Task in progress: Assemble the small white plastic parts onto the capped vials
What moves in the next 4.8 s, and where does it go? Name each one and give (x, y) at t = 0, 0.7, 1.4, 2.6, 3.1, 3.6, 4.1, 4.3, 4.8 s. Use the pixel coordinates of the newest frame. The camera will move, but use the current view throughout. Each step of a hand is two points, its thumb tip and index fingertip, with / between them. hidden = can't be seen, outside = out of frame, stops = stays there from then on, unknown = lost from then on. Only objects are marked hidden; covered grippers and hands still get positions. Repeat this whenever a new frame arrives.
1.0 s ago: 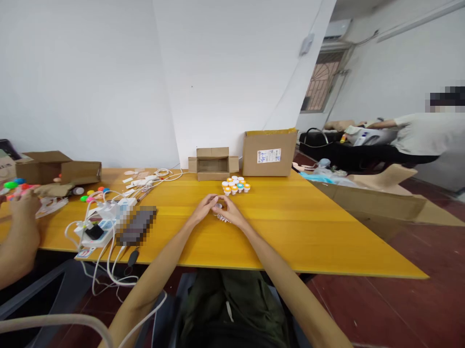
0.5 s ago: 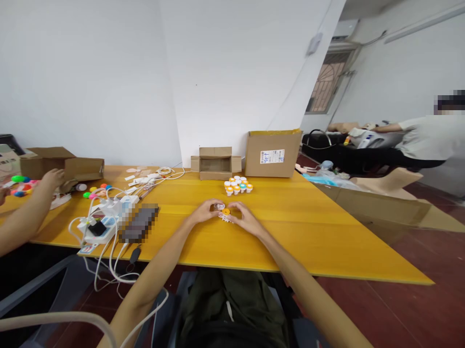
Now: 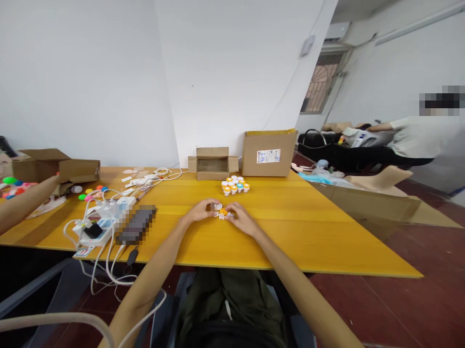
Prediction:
orange vial cap: (224, 212) (224, 209) (223, 208) (228, 202) (232, 206) (231, 209) (234, 206) (233, 204) hidden
left hand: (217, 214)/(220, 205) (216, 213)/(219, 203) (218, 213)/(219, 205) (210, 203)/(215, 204) (211, 204)/(215, 204) (211, 203)/(215, 205) (222, 211)/(223, 212) (225, 218)/(226, 217) (219, 212)/(224, 211)
right hand: (224, 217)/(222, 213) (221, 213)/(218, 211) (221, 211)/(218, 210) (228, 204)/(226, 204) (232, 205)/(229, 208) (228, 209)/(225, 213) (234, 204)/(231, 208) (234, 207)/(230, 210) (227, 214)/(228, 213)

